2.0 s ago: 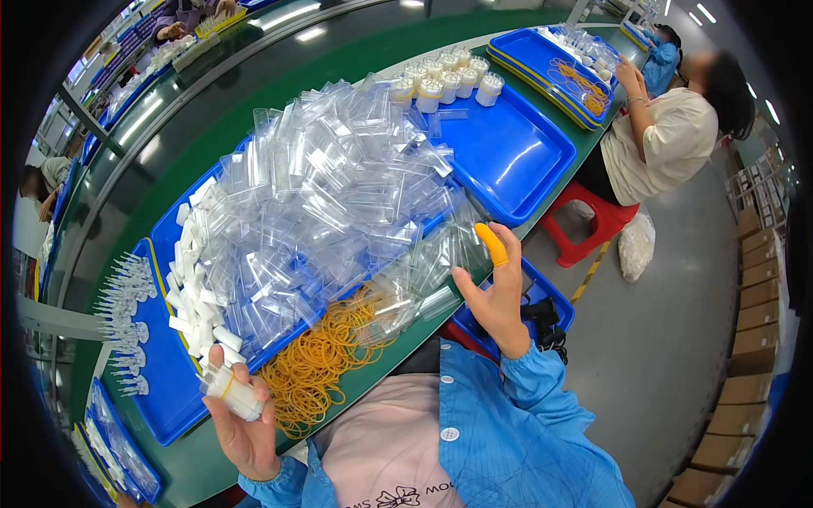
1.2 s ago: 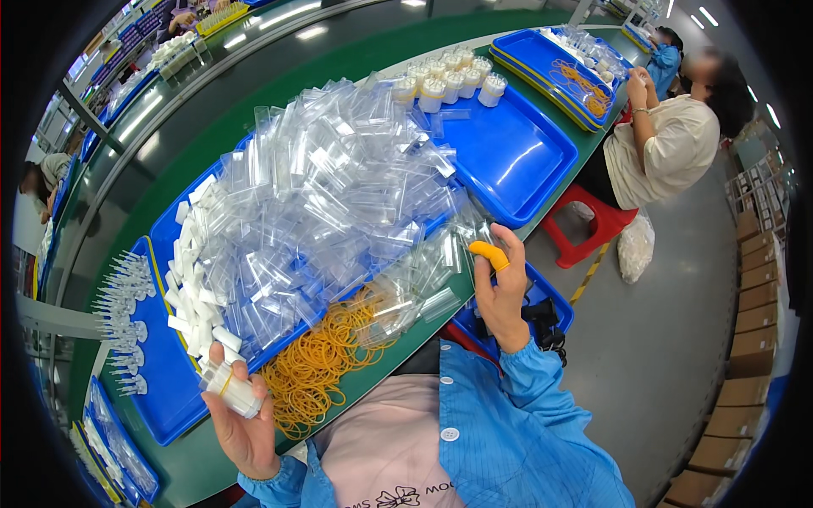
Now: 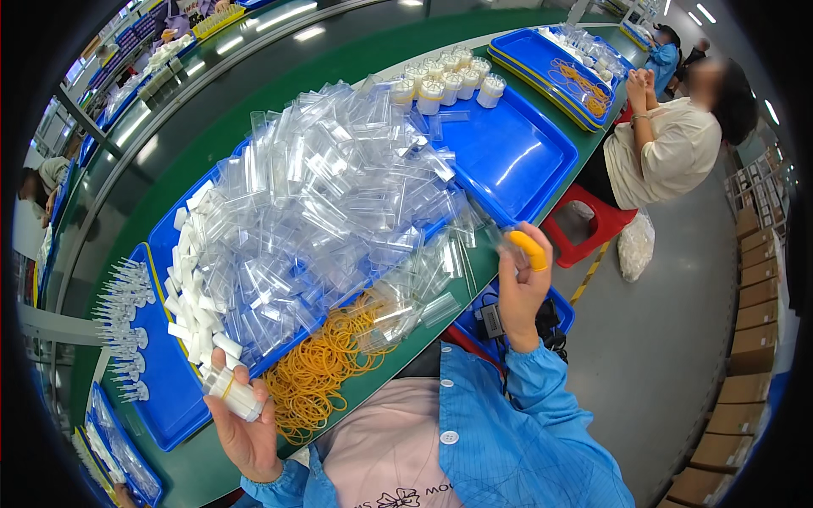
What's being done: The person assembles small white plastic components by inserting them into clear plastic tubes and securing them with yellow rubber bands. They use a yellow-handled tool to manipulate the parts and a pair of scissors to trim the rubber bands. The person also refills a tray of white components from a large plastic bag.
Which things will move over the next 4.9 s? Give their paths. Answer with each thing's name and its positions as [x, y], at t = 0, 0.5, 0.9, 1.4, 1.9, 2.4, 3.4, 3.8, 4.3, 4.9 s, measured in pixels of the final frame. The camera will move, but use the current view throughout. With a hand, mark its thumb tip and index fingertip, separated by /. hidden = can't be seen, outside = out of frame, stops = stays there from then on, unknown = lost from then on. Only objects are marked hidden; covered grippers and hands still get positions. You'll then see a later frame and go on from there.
white cylindrical assembly with yellow rubber band: [234, 394] [230, 402] [230, 402] [234, 403] [238, 405] [246, 407] [330, 408] [329, 407] [327, 402] [320, 401]
metal tweezers: [466, 269] [466, 269] [466, 269] [471, 284] [491, 278] [501, 259] [292, 401] [289, 385] [296, 368] [294, 353]
clear plastic sleeve: [499, 241] [491, 177] stops
left hand: [203, 391]/[215, 349] [199, 404]/[212, 360] [202, 403]/[212, 360] [203, 403]/[216, 360] [200, 411]/[221, 363] [206, 410]/[241, 366] [358, 429]/[322, 371] [358, 422]/[317, 369] [354, 420]/[317, 367] [340, 417]/[316, 367]
right hand: [508, 252]/[516, 232] [496, 183]/[493, 165] [502, 280]/[478, 268] [491, 309]/[481, 299] [525, 270]/[523, 254] [500, 264]/[501, 254] [372, 368]/[362, 363] [356, 364]/[348, 363] [363, 350]/[358, 351] [337, 354]/[335, 357]

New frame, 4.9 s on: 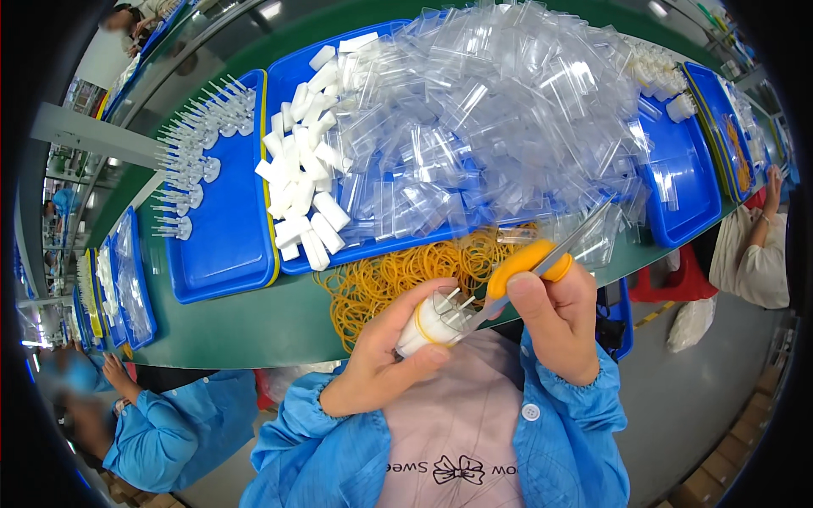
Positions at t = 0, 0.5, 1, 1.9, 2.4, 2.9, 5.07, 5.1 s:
white cylindrical assembly with yellow rubber band: [432, 324] [430, 332] [441, 332] [443, 339] [338, 294] [300, 295] [413, 326] [414, 326]
metal tweezers: [540, 268] [568, 273] [558, 270] [535, 304] [462, 326] [419, 337] hidden hidden
left hand: [449, 352]/[445, 282] [428, 349]/[447, 287] [422, 333]/[459, 292] [438, 352]/[456, 304] [295, 290]/[335, 239] [256, 288]/[301, 241] [385, 329]/[433, 290] [387, 331]/[432, 289]
right hand: [510, 282]/[496, 283] [544, 281]/[523, 277] [537, 277]/[517, 274] [493, 321]/[487, 313] [492, 323]/[487, 307] [474, 341]/[469, 331] [417, 372]/[423, 292] [416, 373]/[421, 292]

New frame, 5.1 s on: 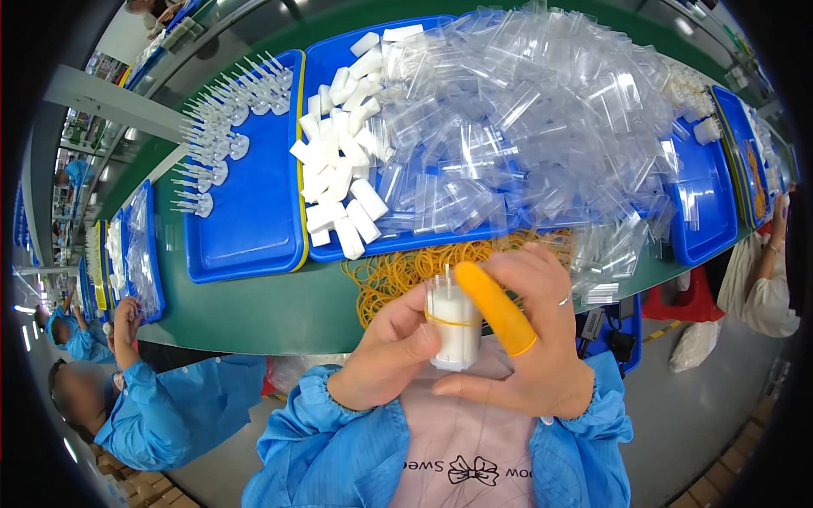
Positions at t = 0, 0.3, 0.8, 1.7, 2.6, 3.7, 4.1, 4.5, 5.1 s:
white cylindrical assembly with yellow rubber band: [453, 323] [460, 338] [459, 332] [463, 339] [466, 336] [386, 300] [417, 302] [452, 320] [445, 332]
metal tweezers: hidden hidden hidden hidden hidden [527, 327] [577, 320] [585, 297] [547, 310]
left hand: [428, 326]/[468, 287] [425, 332]/[475, 294] [434, 341]/[476, 292] [444, 344]/[481, 292] [435, 333]/[491, 302] [427, 331]/[381, 238] [444, 338]/[428, 258] [466, 358]/[457, 281] [462, 361]/[467, 299]
right hand: [450, 371]/[467, 289] [453, 381]/[474, 304] [452, 369]/[471, 298] [452, 371]/[471, 308] [446, 361]/[465, 295] [516, 338]/[519, 323] [540, 326]/[537, 306] [534, 312]/[522, 300] [520, 321]/[511, 307]

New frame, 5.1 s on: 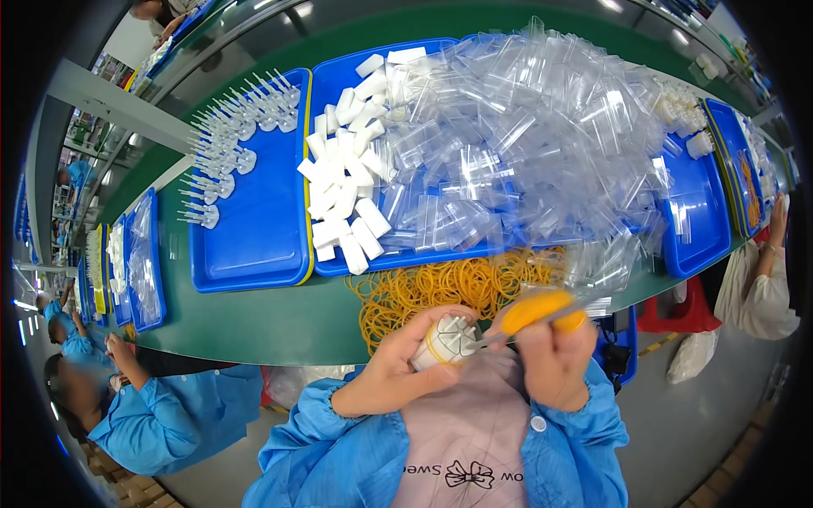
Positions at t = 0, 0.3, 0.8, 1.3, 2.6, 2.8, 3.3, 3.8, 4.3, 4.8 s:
white cylindrical assembly with yellow rubber band: [445, 343] [452, 342] [454, 340] [458, 343] [461, 346] [459, 343] [429, 325] [382, 308] [395, 312] [415, 315]
metal tweezers: [540, 321] [564, 301] [549, 302] [557, 293] [561, 306] [562, 317] [581, 330] [468, 349] [462, 342] [474, 342]
left hand: [461, 370]/[466, 312] [460, 369]/[477, 318] [460, 363]/[481, 313] [454, 352]/[489, 333] [479, 378]/[480, 314] [479, 373]/[475, 304] [449, 352]/[435, 284] [345, 306]/[395, 261] [362, 287]/[416, 278] [377, 285]/[442, 280]
right hand: [515, 331]/[506, 318] [540, 314]/[518, 303] [512, 320]/[497, 312] [527, 310]/[510, 303] [534, 318]/[515, 312] [511, 332]/[503, 322] [536, 331]/[538, 313] [498, 356]/[496, 345] [502, 349]/[499, 340] [495, 351]/[500, 340]

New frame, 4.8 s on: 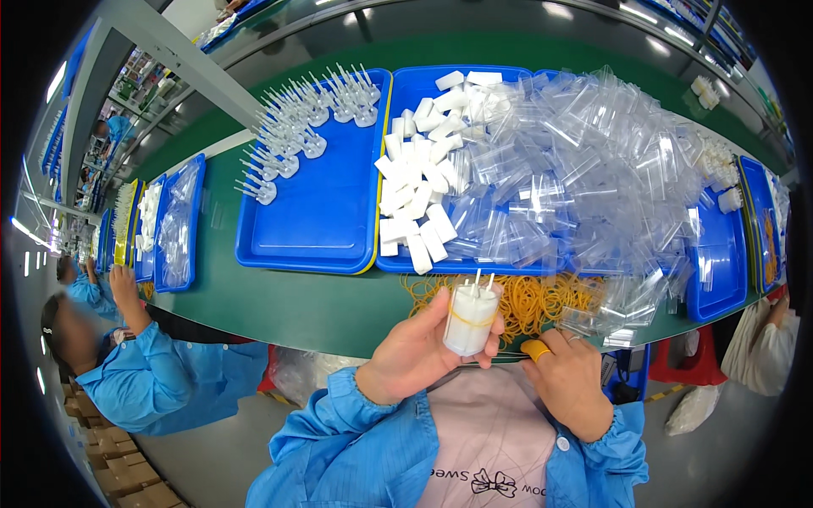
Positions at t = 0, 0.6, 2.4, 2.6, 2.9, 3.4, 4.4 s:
white cylindrical assembly with yellow rubber band: [470, 319] [519, 351] hidden hidden hidden hidden hidden
left hand: [440, 285]/[498, 291] [496, 315]/[557, 338] unknown
right hand: [528, 366]/[534, 355] [545, 412]/[585, 288] [708, 197]/[705, 190] [695, 200]/[684, 178] [704, 205]/[698, 192] [684, 217]/[688, 214] [724, 193]/[736, 183]

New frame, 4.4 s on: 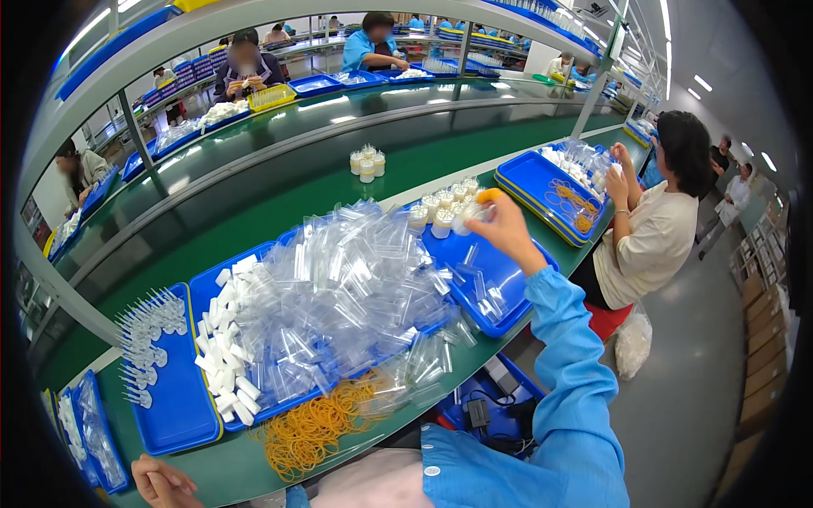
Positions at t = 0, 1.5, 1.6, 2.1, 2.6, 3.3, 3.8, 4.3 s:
left hand: [150, 470]/[158, 467] [164, 445]/[170, 440] [170, 428]/[177, 426] [168, 375]/[172, 371] [179, 371]/[167, 354] [183, 320]/[177, 311] [227, 440]/[217, 424] unknown
right hand: [469, 223]/[481, 203] [472, 237]/[453, 230] [479, 230]/[465, 219] outside [360, 408]/[350, 371] [227, 315]/[213, 312] [216, 311]/[201, 292] [125, 344]/[140, 254]

